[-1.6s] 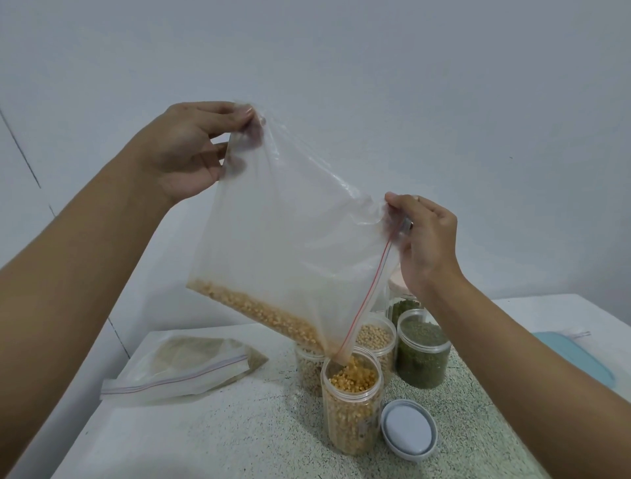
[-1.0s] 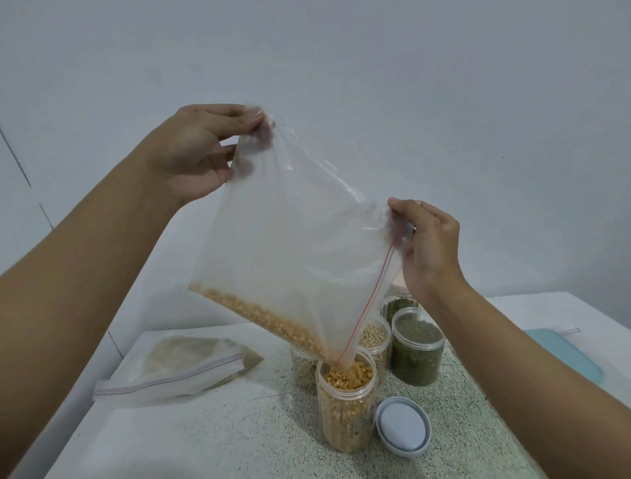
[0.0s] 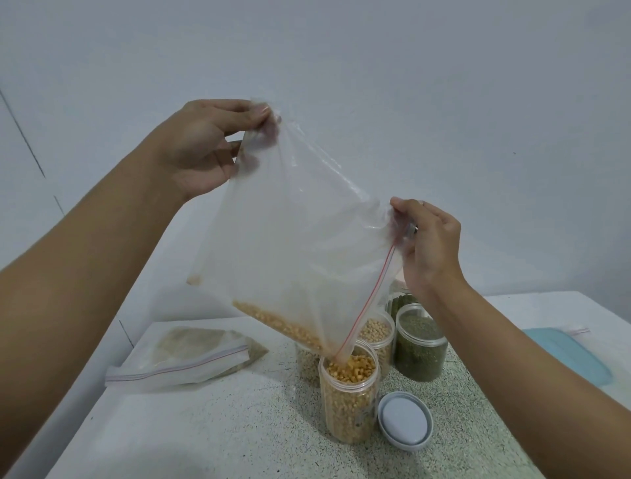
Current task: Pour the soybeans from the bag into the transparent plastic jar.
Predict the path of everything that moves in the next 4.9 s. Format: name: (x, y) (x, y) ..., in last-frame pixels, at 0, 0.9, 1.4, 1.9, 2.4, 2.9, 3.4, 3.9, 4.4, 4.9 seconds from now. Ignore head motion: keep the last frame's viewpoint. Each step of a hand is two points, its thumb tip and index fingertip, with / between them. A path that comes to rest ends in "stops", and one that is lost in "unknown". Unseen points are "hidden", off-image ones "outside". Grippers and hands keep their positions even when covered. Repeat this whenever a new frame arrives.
clear zip bag with red seal: (300, 241) (296, 240) (301, 240) (302, 244) (295, 259) (290, 250) (289, 260) (294, 271) (315, 237) (319, 242)
left hand: (268, 117)/(276, 121) (266, 115)/(275, 117) (281, 119)/(287, 130) (291, 116)/(298, 127) (289, 125)/(294, 131) (269, 121)/(274, 129) (253, 135)/(274, 146) (235, 267)/(227, 278) (267, 217)/(229, 233) (286, 214)/(265, 229)
right hand: (390, 203)/(398, 216) (389, 203)/(397, 216) (390, 203)/(391, 225) (381, 206)/(384, 232) (372, 212)/(377, 239) (385, 208)/(390, 237) (394, 216)/(395, 241) (397, 217)/(389, 238) (425, 217)/(410, 228) (421, 218)/(404, 227)

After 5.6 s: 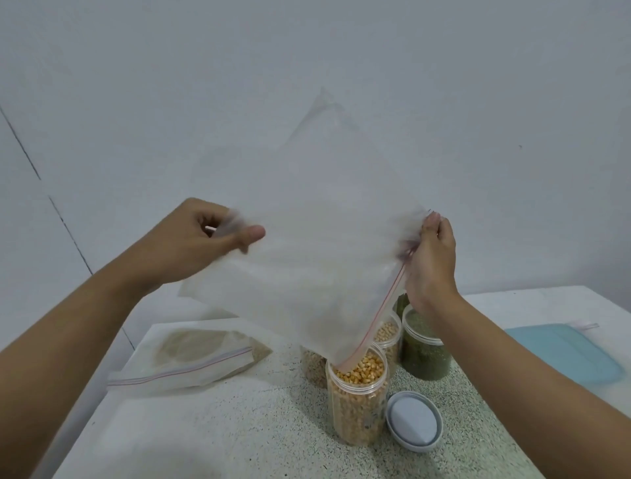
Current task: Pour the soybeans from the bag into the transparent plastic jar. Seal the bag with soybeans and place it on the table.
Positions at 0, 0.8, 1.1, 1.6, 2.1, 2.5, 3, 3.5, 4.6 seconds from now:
clear zip bag with red seal: (315, 237) (331, 235) (338, 237) (329, 230) (320, 234) (311, 249) (296, 248) (295, 262) (331, 311)
left hand: (266, 220)/(247, 248) (241, 239)/(239, 266) (242, 231)/(243, 258) (237, 227)/(235, 252) (225, 244)/(219, 275) (228, 269)/(223, 291) (260, 217)/(254, 222) (238, 206)/(249, 224) (258, 270)/(254, 284)
right hand: (431, 215)/(413, 227) (430, 221)/(409, 229) (442, 221)/(422, 228) (436, 215)/(420, 228) (439, 211)/(422, 223) (433, 207)/(418, 221) (411, 182)/(401, 204) (378, 221)/(390, 201) (381, 213)/(376, 225)

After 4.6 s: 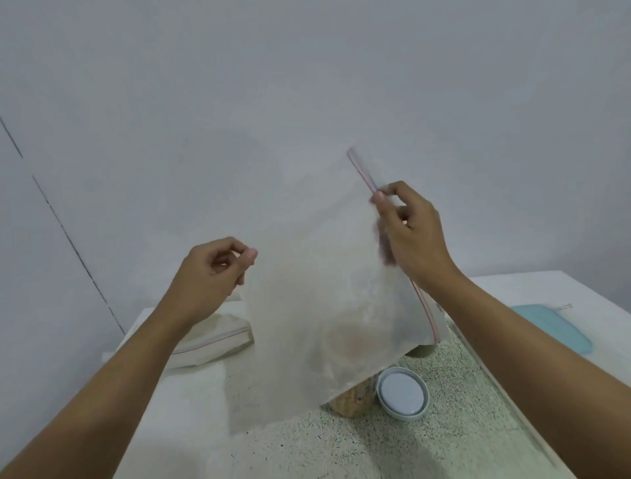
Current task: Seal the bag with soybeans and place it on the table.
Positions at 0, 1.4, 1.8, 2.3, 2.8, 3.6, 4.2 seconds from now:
clear zip bag with red seal: (330, 291) (467, 324) (536, 357) (549, 378) (583, 418) (575, 423) (558, 408)
rectangular container with teal lid: (552, 329) (552, 329) (552, 329) (552, 329) (552, 329) (538, 288) (546, 311)
left hand: (256, 251)/(252, 266) (397, 233)/(402, 241) (449, 263)/(457, 266) (467, 275)/(500, 295) (482, 319)/(483, 313) (500, 260)/(495, 259) (500, 277)/(498, 282)
right hand: (381, 194)/(375, 206) (537, 251)/(528, 250) (555, 255)/(565, 261) (563, 288)/(564, 295) (580, 310)/(581, 311) (575, 321)/(578, 322) (565, 305)/(564, 306)

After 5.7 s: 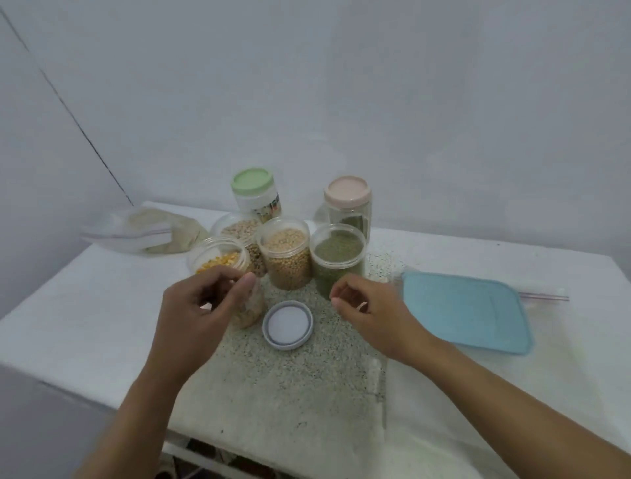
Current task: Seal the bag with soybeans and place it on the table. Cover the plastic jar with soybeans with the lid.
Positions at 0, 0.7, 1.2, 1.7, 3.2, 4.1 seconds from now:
tall clear jar of yellow kernels: (229, 281) (240, 288) (246, 290) (251, 296) (254, 301) (254, 301)
round pale blue lid: (288, 325) (280, 325) (262, 264) (206, 253) (207, 264) (206, 262)
left hand: (251, 280)/(250, 289) (214, 267)/(217, 230) (226, 284)/(217, 233) (228, 301)/(227, 240) (227, 300)/(228, 246) (226, 300)/(228, 249)
right hand: (335, 299)/(334, 302) (265, 333)/(272, 305) (239, 252)/(248, 261) (171, 271)/(199, 246) (182, 283)/(179, 253) (201, 292)/(170, 253)

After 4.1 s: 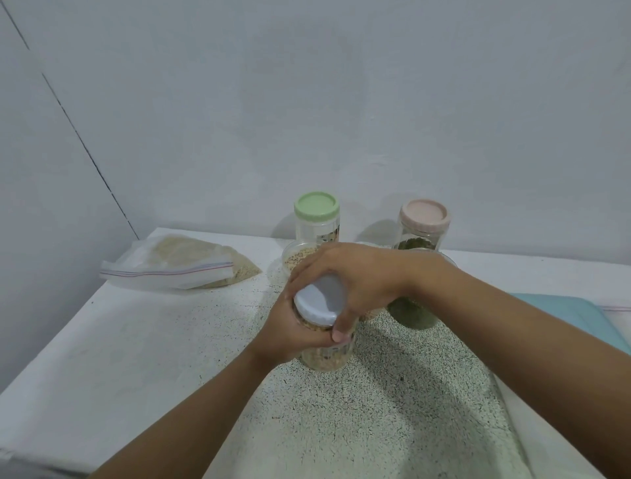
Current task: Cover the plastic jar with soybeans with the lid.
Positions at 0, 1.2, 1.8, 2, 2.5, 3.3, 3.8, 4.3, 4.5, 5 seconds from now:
tall clear jar of yellow kernels: (326, 334) (327, 332) (326, 334) (326, 333) (324, 334) (326, 336) (325, 338) (326, 335) (331, 338) (392, 187)
round pale blue lid: (323, 299) (324, 295) (325, 295) (325, 296) (322, 298) (319, 302) (319, 298) (329, 297) (334, 293) (389, 142)
left hand: (341, 340)/(320, 281) (341, 340)/(322, 272) (340, 340)/(321, 272) (341, 340)/(322, 271) (342, 338)/(320, 275) (341, 345)/(319, 277) (341, 349)/(320, 274) (312, 287)/(318, 266) (317, 278)/(331, 269) (364, 126)/(385, 123)
right hand: (334, 335)/(282, 291) (318, 326)/(287, 280) (323, 315)/(285, 278) (310, 325)/(290, 280) (316, 325)/(284, 277) (300, 323)/(289, 283) (292, 317)/(296, 274) (315, 332)/(329, 273) (318, 326)/(334, 272) (380, 154)/(391, 122)

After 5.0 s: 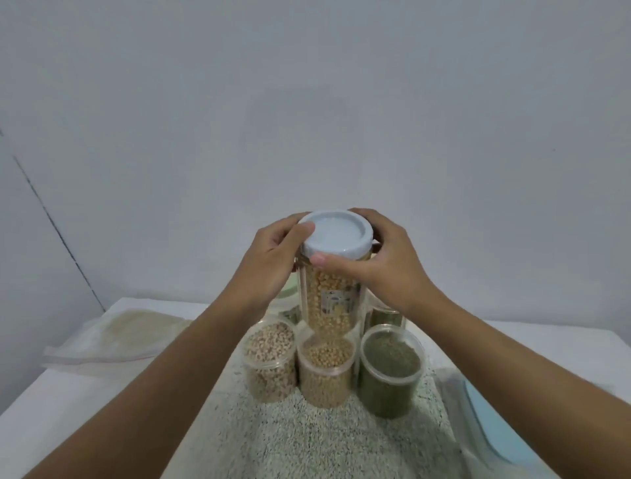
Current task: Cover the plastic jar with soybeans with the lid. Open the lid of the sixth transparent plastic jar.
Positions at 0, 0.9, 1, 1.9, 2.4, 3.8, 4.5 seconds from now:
tall clear jar of yellow kernels: (332, 286) (331, 293) (329, 296) (332, 305) stops
round pale blue lid: (335, 234) (334, 258) (333, 261) (331, 273) hidden (319, 283) (319, 283)
clear jar with green lid: (285, 299) (285, 299) (285, 299) (285, 299) (281, 290) (222, 366) (243, 387)
left hand: (308, 222)/(330, 218) (317, 249)/(325, 251) (315, 255)/(324, 255) (289, 252)/(285, 246) (264, 263)/(273, 274) (218, 420)/(213, 334) (258, 433)/(260, 378)
right hand: (316, 258)/(333, 218) (320, 285)/(336, 251) (318, 287)/(335, 253) (315, 290)/(325, 260) (271, 281)/(285, 250) (198, 388)/(228, 308) (202, 387)/(232, 342)

